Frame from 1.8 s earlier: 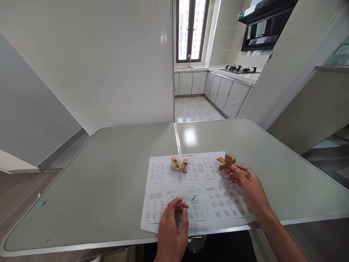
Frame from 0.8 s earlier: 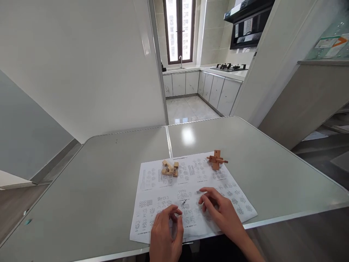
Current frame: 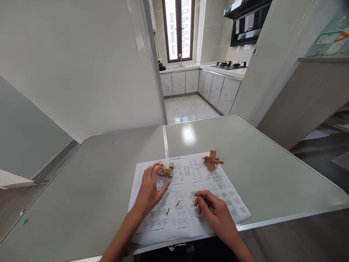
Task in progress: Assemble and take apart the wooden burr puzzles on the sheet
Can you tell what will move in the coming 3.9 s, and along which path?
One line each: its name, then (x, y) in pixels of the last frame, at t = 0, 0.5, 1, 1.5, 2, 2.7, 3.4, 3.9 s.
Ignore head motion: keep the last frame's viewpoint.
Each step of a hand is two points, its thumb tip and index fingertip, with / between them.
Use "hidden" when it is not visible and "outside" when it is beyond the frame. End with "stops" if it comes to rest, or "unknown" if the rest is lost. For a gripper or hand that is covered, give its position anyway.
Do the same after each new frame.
light notched wooden puzzle piece: (165, 172) (165, 174) (165, 173) (163, 172) (165, 175) (167, 178) stops
light notched wooden puzzle piece: (162, 167) (161, 170) (160, 172) (160, 173) (161, 174) (162, 178) stops
left hand: (167, 181)/(165, 168) (164, 178)/(163, 164) (165, 177)/(163, 169) (164, 176)/(162, 168) (168, 181)/(165, 167) (171, 188)/(166, 171) stops
right hand: (198, 197)/(194, 199) (197, 197)/(194, 200) (197, 196)/(194, 197) (196, 196)/(194, 197) (198, 196)/(195, 197) (198, 195)/(195, 196) (182, 187)/(178, 185) (174, 180)/(174, 179)

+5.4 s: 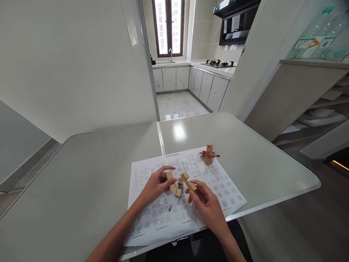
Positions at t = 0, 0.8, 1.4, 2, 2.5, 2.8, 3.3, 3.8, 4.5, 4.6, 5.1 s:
light notched wooden puzzle piece: (189, 182) (188, 184) (190, 183) (182, 192) stops
light notched wooden puzzle piece: (179, 188) (179, 188) (177, 184) (176, 181) (177, 181) (177, 183) (183, 187) stops
light notched wooden puzzle piece: (172, 183) (169, 178) (166, 176) stops
left hand: (177, 178)/(177, 171) (172, 175)/(173, 167) (182, 198)/(181, 175) (183, 197)/(180, 176) (185, 198)/(182, 177) (179, 189)/(181, 176) (184, 195)/(187, 183) (188, 202)/(187, 183) (188, 203)/(187, 180) (188, 202)/(187, 181) (187, 200)/(186, 179)
right hand: (191, 191)/(189, 184) (192, 188)/(189, 183) (194, 188)/(190, 183) (187, 196)/(181, 190) (185, 195)/(183, 190) (186, 198)/(182, 192) (185, 196)/(184, 194) (186, 196)/(186, 195) (186, 195)/(185, 195) (187, 196)/(185, 195) (188, 196)/(182, 192)

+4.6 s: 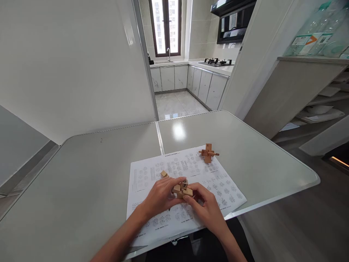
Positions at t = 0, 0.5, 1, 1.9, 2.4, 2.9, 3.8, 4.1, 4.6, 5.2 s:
light notched wooden puzzle piece: (184, 186) (183, 185) (184, 188) (186, 184) (189, 186) (192, 185) (189, 181) (185, 184) stops
left hand: (187, 201)/(186, 180) (187, 199)/(185, 179) (182, 193)/(186, 183) (182, 192)/(188, 178) (182, 193)/(184, 182) (180, 190)/(181, 192) (180, 188)/(177, 192) (180, 188)/(176, 193) (179, 189)/(178, 195) (180, 191)/(180, 196)
right hand: (186, 195)/(185, 194) (187, 195)/(181, 191) (186, 195)/(182, 194) (188, 192)/(183, 185) (192, 189)/(187, 184) (196, 185)/(195, 182) (195, 188)/(196, 182) (191, 191)/(190, 189) (191, 192)/(190, 188) (190, 191)/(190, 186)

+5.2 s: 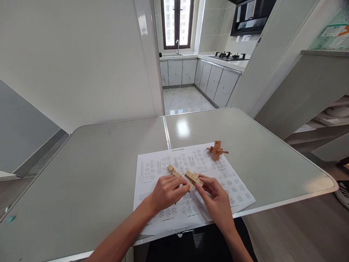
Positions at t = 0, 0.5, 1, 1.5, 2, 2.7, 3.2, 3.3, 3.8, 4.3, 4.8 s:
light notched wooden puzzle piece: (193, 181) (194, 183) (189, 193) (174, 170) (182, 175) (186, 178) (189, 186) (189, 187) (189, 189) (190, 186) (191, 182)
light notched wooden puzzle piece: (194, 179) (197, 179) (194, 186) (170, 159) (183, 168) (189, 174) (191, 181) (191, 181) (192, 185) (192, 183) (192, 179)
light notched wooden puzzle piece: (174, 172) (174, 172) (174, 172) (180, 179) (186, 185) (192, 185) (193, 186) (193, 187) (195, 190) (192, 186) (193, 183)
left hand: (187, 185)/(187, 190) (183, 178)/(183, 174) (191, 180)/(192, 180) (168, 156)/(168, 156) (180, 165)/(180, 166) (184, 170)/(188, 169) (188, 176)/(195, 173) (188, 177)/(196, 175) (188, 179)/(193, 176) (188, 177)/(191, 174) (190, 176)/(190, 171)
right hand: (197, 185)/(197, 181) (201, 185)/(201, 180) (196, 192)/(195, 185) (194, 188)/(191, 188) (190, 191)/(190, 180) (196, 189)/(197, 182) (197, 188)/(196, 185) (197, 189)/(195, 188) (197, 191)/(200, 191) (200, 184)/(199, 182) (196, 186)/(195, 175)

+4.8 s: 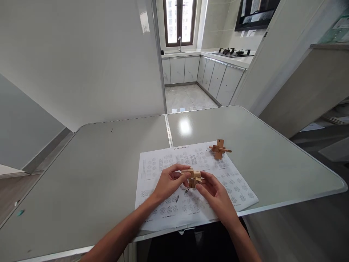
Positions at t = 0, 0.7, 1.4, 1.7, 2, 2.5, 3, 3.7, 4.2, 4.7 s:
light notched wooden puzzle piece: (193, 180) (196, 180) (195, 185) (195, 185) (197, 188) (221, 167) (227, 162) stops
light notched wooden puzzle piece: (194, 177) (196, 177) (196, 182) (195, 183) (197, 187) (220, 166) (227, 162) stops
light notched wooden puzzle piece: (194, 181) (197, 182) (196, 185) (196, 185) (198, 190) (221, 167) (227, 162) stops
left hand: (191, 174)/(191, 169) (198, 190)/(198, 170) (201, 203)/(198, 172) (200, 204)/(198, 174) (198, 194)/(200, 178) (192, 186)/(193, 169) (187, 180)/(192, 173) (176, 175)/(176, 179) (174, 174)/(171, 182) (171, 178)/(171, 186)
right hand: (197, 184)/(197, 173) (200, 186)/(200, 173) (204, 184)/(199, 176) (202, 183)/(196, 183) (202, 182)/(196, 186) (227, 164)/(225, 167) (234, 162)/(237, 164) (218, 179)/(214, 185) (216, 177)/(213, 183) (215, 178)/(212, 184)

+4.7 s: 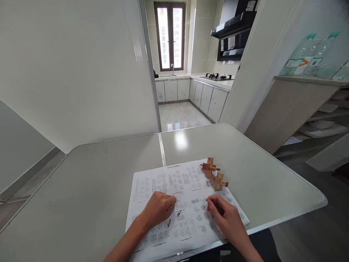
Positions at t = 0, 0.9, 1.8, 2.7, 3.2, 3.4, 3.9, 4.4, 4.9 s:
reddish-brown wooden cross puzzle: (210, 167) (210, 167) (208, 167) (204, 161) (209, 162) (211, 161) (211, 164) (205, 163) (198, 170)
left hand: (166, 202)/(166, 211) (169, 205)/(168, 214) (171, 203)/(169, 212) (170, 205)/(168, 212) (170, 204)/(169, 212) (171, 202)/(170, 211) (183, 179)/(180, 183) (195, 179)/(191, 180) (196, 175)/(193, 182)
right hand: (207, 200)/(206, 207) (205, 201)/(206, 209) (209, 163)/(210, 157) (203, 151)/(201, 158) (210, 153)/(207, 159) (213, 153)/(208, 158) (211, 154)/(206, 159) (209, 158)/(203, 159) (204, 167)/(196, 166)

